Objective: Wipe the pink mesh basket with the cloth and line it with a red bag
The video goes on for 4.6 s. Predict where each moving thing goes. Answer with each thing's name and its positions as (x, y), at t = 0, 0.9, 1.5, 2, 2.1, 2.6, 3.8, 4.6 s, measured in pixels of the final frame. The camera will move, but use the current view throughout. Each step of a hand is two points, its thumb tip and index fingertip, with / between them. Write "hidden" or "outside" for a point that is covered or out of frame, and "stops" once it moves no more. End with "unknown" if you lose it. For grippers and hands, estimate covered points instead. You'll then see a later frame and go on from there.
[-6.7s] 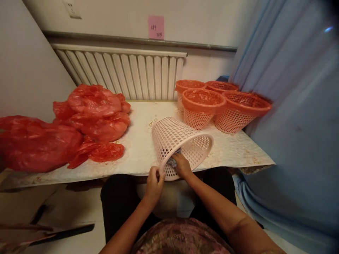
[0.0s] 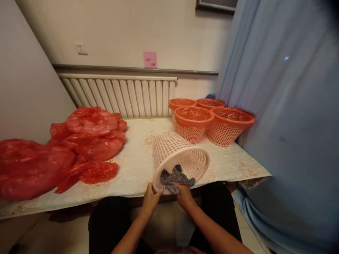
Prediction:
pink mesh basket: (179, 159) (150, 147) (148, 142) (146, 148) (154, 150) (165, 155) (164, 156) (165, 159)
grey cloth: (176, 179) (179, 166) (182, 154) (183, 159) (187, 155) (176, 156) (176, 159) (187, 158)
left hand: (163, 186)/(159, 183) (135, 168)/(138, 163) (134, 158)/(129, 145) (152, 157)/(154, 159) (155, 157)/(156, 159) (162, 167)/(163, 166) (160, 173)/(164, 172) (162, 181)/(165, 175)

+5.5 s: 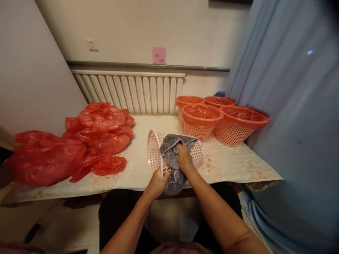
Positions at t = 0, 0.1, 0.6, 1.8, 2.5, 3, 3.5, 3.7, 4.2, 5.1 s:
grey cloth: (174, 159) (184, 155) (189, 156) (195, 156) (175, 160) (195, 154) (192, 162) (174, 166) (194, 155) (175, 162)
left hand: (170, 172)/(172, 168) (170, 173)/(173, 168) (171, 177)/(176, 174) (172, 165)/(174, 157) (173, 175)/(177, 175) (173, 182)/(179, 176) (172, 170)/(175, 162) (177, 176)/(179, 173) (172, 180)/(177, 174) (172, 183)/(176, 184)
right hand: (177, 154)/(173, 150) (184, 146)/(181, 143) (188, 160)/(186, 156) (198, 145)/(198, 145) (174, 155)/(170, 153) (198, 141)/(197, 142) (192, 160)/(191, 154) (172, 167)/(168, 165) (193, 141)/(192, 142) (176, 154)/(170, 147)

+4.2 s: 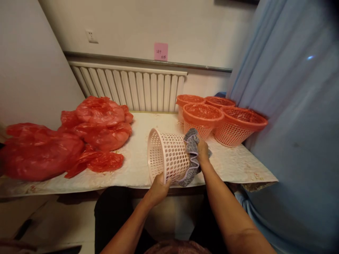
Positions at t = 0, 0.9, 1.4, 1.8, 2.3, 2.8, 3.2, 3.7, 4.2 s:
pink mesh basket: (172, 155) (173, 153) (173, 152) (172, 153) (175, 151) (173, 153) (173, 152) (175, 150) (177, 149)
grey cloth: (193, 154) (175, 160) (177, 161) (199, 154) (175, 166) (180, 157) (181, 160) (197, 154) (198, 158)
left hand: (171, 179)/(176, 172) (170, 182)/(175, 182) (176, 173)/(178, 166) (174, 173)/(178, 166) (175, 177)/(178, 174) (173, 180)/(177, 177) (176, 168)/(177, 162) (171, 170)/(173, 164) (167, 155)/(166, 154)
right hand: (193, 141)/(192, 141) (176, 153)/(170, 146) (179, 154)/(173, 148) (202, 142)/(200, 143) (172, 169)/(169, 158) (181, 151)/(177, 147) (183, 154)/(179, 150) (200, 146)/(198, 145) (202, 154)/(201, 151)

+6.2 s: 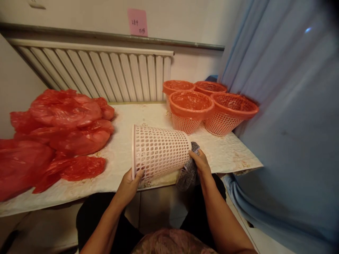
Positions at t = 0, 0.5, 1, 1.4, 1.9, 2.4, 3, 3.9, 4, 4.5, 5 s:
grey cloth: (189, 169) (187, 170) (187, 170) (193, 161) (155, 161) (179, 152) (147, 164) (173, 155) (180, 155) (164, 163) (150, 160)
left hand: (145, 169)/(147, 165) (144, 169)/(147, 165) (144, 170)/(147, 166) (144, 171)/(147, 167) (144, 171)/(148, 169) (144, 171)/(147, 167) (143, 176)/(145, 177) (147, 168)/(148, 159) (146, 168)/(148, 161) (148, 172)/(150, 164) (148, 182)/(151, 178)
right hand: (190, 151)/(190, 149) (189, 151)/(190, 150) (189, 152)/(190, 151) (193, 151)/(194, 150) (141, 172)/(138, 164) (181, 135)/(179, 136) (137, 163)/(131, 151) (170, 140)/(168, 140) (181, 139)/(179, 139) (159, 162)/(157, 151) (141, 145)/(139, 148)

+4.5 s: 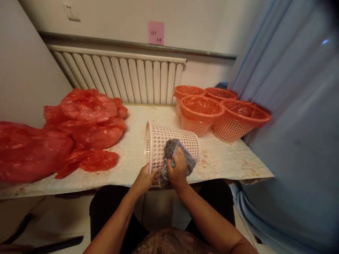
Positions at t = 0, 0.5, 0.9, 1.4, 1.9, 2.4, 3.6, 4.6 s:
grey cloth: (176, 159) (165, 156) (164, 156) (190, 154) (165, 159) (164, 157) (165, 156) (190, 156)
left hand: (160, 167)/(162, 161) (159, 177)/(162, 173) (161, 160)/(161, 150) (158, 162)/(159, 155) (159, 172)/(162, 166) (161, 169)/(162, 160) (159, 175)/(162, 171) (159, 166)/(162, 160)
right hand: (172, 159)/(170, 148) (157, 141)/(155, 143) (158, 154)/(154, 142) (195, 144)/(193, 141) (161, 161)/(155, 149) (161, 152)/(155, 145) (159, 152)/(153, 144) (197, 147)/(195, 146)

